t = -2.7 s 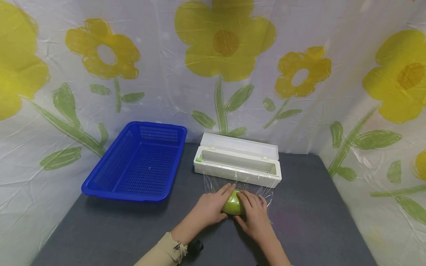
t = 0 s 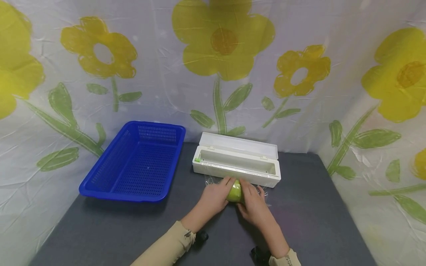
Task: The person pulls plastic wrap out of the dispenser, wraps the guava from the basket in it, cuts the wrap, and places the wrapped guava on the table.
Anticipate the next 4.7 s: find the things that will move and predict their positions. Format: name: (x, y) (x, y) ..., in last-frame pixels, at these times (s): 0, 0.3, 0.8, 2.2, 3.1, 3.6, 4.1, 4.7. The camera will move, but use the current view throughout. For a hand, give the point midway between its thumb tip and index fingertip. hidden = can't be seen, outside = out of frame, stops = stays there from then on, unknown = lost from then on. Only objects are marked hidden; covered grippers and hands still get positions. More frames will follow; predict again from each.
left hand: (227, 188) (227, 187) (227, 186) (230, 183) (222, 179) (228, 185) (227, 182) (210, 167)

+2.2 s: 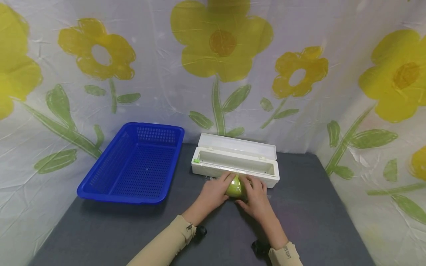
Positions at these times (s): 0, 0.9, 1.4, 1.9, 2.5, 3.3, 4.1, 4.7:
left hand: (229, 184) (221, 180) (227, 186) (226, 183) (209, 168) (223, 188) (226, 187) (228, 184)

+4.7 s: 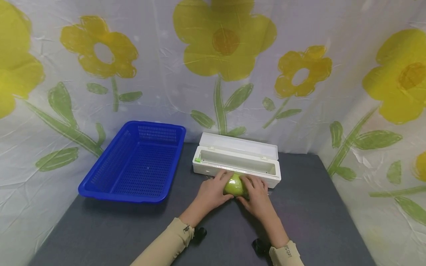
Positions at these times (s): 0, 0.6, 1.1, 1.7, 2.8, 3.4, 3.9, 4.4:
clear plastic wrap sheet: (236, 181) (236, 182) (235, 183) (233, 184) (232, 185) (232, 185) (230, 184) (255, 195)
left hand: (229, 184) (230, 186) (231, 185) (228, 184) (200, 158) stops
right hand: (235, 187) (235, 188) (233, 189) (230, 191) (231, 190) (228, 186) (221, 179) (214, 174)

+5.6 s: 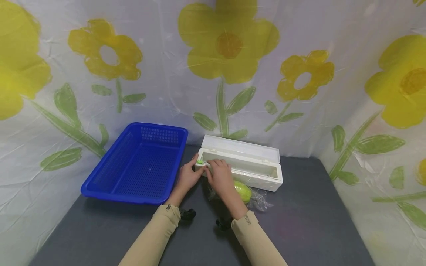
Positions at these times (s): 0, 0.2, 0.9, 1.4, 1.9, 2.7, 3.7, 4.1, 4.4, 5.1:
right hand: (202, 164) (201, 162) (197, 161) (196, 161) (197, 165) (203, 166) (212, 166) (217, 167) (222, 168) (227, 169)

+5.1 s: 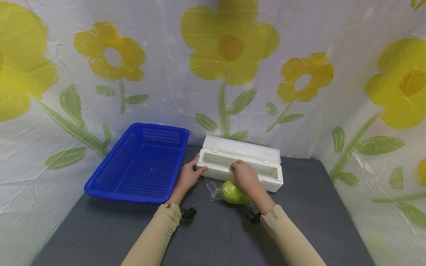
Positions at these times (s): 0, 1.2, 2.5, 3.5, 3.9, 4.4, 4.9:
right hand: (228, 169) (241, 173) (253, 175) (267, 179) (270, 179) (275, 180) (276, 180)

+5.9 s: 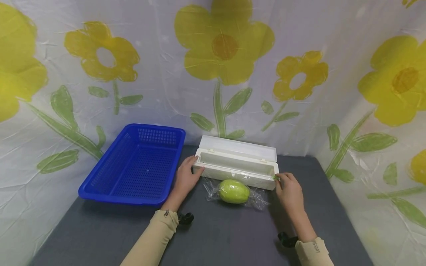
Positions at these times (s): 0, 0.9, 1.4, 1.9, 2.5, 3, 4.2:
green guava: (234, 191) (234, 191) (234, 191) (234, 191) (234, 191) (234, 193) (234, 201)
left hand: (198, 162) (202, 168) stops
right hand: (271, 178) (260, 178) (260, 178) (260, 177) (260, 181) (258, 183) (262, 187)

